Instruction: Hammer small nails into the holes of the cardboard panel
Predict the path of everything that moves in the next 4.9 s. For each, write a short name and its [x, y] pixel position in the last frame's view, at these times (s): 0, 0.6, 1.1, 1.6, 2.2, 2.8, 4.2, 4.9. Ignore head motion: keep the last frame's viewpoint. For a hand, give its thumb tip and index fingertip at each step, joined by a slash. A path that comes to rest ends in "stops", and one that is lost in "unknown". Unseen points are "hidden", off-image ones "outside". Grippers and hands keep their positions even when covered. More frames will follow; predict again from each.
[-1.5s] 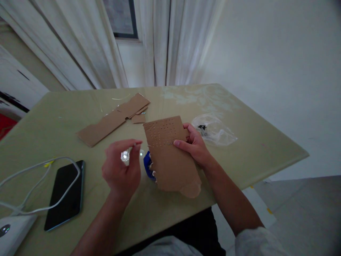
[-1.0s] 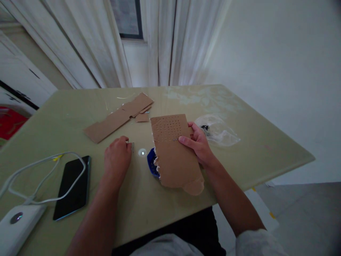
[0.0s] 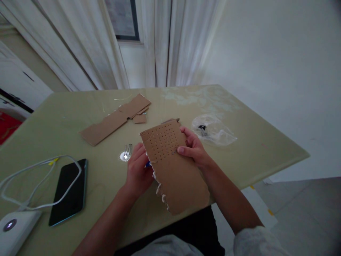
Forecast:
perforated cardboard panel: [172, 165] [169, 166] [169, 157] [169, 159] [172, 153] [172, 153] [168, 164] [167, 162]
small metal nail: hidden hidden [164, 149] [157, 156] [127, 144] hidden [116, 152] [116, 152]
left hand: [158, 155]/[160, 161] [158, 159]/[154, 171] [156, 151]/[158, 144] [149, 159]/[149, 164] [128, 145]/[129, 144] [135, 140]/[136, 138] [156, 154]/[156, 151] [161, 156]/[168, 158]
right hand: [177, 150]/[176, 135] [172, 153]/[173, 138] [170, 149]/[176, 135] [169, 149]/[175, 136] [178, 137]/[183, 130] [178, 138]/[182, 129] [174, 150]/[175, 137] [168, 155]/[172, 139]

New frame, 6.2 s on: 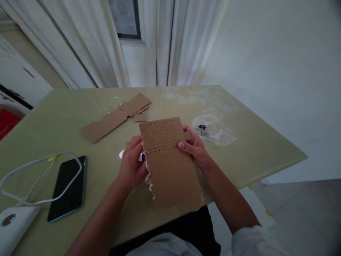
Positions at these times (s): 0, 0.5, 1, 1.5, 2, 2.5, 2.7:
perforated cardboard panel: [169, 162] [168, 171] [165, 167] [167, 158] [168, 164] [167, 158] [169, 156]
small metal nail: hidden hidden hidden [166, 147] [168, 152] [135, 137] [125, 139]
right hand: [178, 144]/[178, 133] [176, 152]/[176, 139] [172, 152]/[173, 139] [171, 146]/[174, 135] [168, 153]/[171, 139] [173, 145]/[176, 133] [177, 141]/[179, 132]

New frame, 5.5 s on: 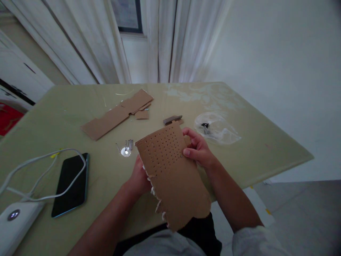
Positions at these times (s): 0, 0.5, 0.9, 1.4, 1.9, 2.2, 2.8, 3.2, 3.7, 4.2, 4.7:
perforated cardboard panel: [170, 174] [171, 176] [168, 171] [170, 159] [173, 171] [171, 158] [170, 154] [171, 151] stops
small metal nail: hidden hidden hidden [174, 147] [174, 156] [160, 153] [125, 138] [125, 140] [125, 141] [124, 145] [124, 145]
right hand: [183, 152]/[179, 138] [181, 153]/[176, 139] [178, 152]/[176, 139] [177, 147]/[181, 135] [174, 155]/[178, 141] [177, 144]/[182, 133] [176, 137]/[178, 130] [175, 134]/[178, 129] stops

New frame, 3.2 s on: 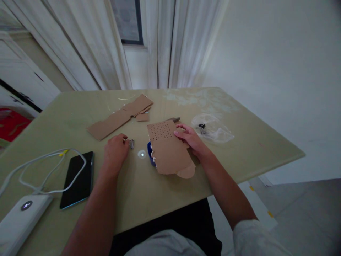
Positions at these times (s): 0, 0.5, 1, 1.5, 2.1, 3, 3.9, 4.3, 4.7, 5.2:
perforated cardboard panel: [169, 148] [169, 148] [170, 149] [169, 148] [168, 148] [169, 148] [170, 155] stops
left hand: [127, 140]/[127, 139] [127, 141]/[126, 139] [153, 133]/[155, 140] [151, 133]/[154, 138] [151, 133]/[156, 137] [151, 131]/[156, 139] [150, 135]/[151, 144] [154, 137]/[152, 146] [155, 136]/[152, 148] [156, 135]/[157, 142]
right hand: [173, 132]/[176, 129] [172, 132]/[175, 128] [171, 133]/[175, 128] [171, 132]/[175, 128] [171, 131]/[176, 127] [169, 133]/[174, 128] [169, 137]/[175, 132] [168, 139]/[175, 131] stops

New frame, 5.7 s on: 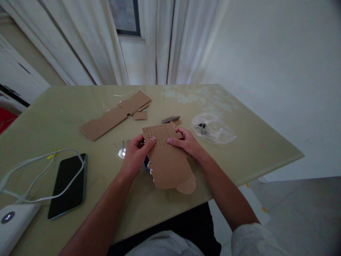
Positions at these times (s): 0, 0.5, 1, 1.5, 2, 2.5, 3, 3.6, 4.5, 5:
hammer with wooden handle: [173, 123] [173, 123] [173, 123] [173, 123] [173, 123] [174, 126] [177, 123] [217, 110] stops
small metal nail: [116, 147] [116, 147] hidden hidden hidden [123, 146] [123, 146] [122, 141] [151, 140] [149, 145]
left hand: [158, 138]/[157, 137] [149, 135]/[153, 144] [127, 132]/[127, 129] [129, 143]/[125, 140] [121, 144]/[120, 143] [121, 146]/[120, 149] [121, 147]/[121, 152] [120, 142]/[120, 146] [151, 139]/[149, 139] [147, 144]/[147, 143]
right hand: [166, 140]/[172, 135] [171, 137]/[177, 139] [171, 132]/[176, 141] [169, 133]/[175, 142] [180, 123]/[182, 135] [181, 138]/[181, 135] [180, 134]/[180, 132] [202, 120]/[201, 119] [205, 118]/[203, 127] [206, 117]/[203, 128]

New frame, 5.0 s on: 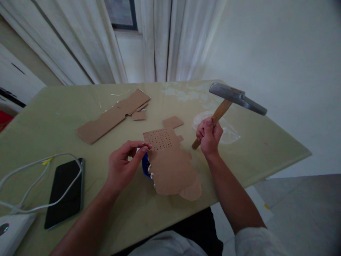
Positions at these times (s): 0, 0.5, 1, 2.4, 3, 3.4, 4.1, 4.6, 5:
hammer with wooden handle: [224, 107] [224, 107] [223, 107] [222, 107] [221, 107] [190, 113] [161, 139] [163, 136] [165, 135]
left hand: [146, 148]/[146, 146] [148, 150]/[150, 150] [148, 150]/[150, 149] [148, 150]/[151, 149] stops
right hand: [208, 118]/[206, 129] [208, 117]/[206, 129] [207, 117]/[205, 129] [206, 118]/[205, 128] [210, 119]/[203, 127] [191, 127]/[199, 136] [172, 148]/[192, 154] [173, 148]/[194, 155] [174, 146]/[193, 154]

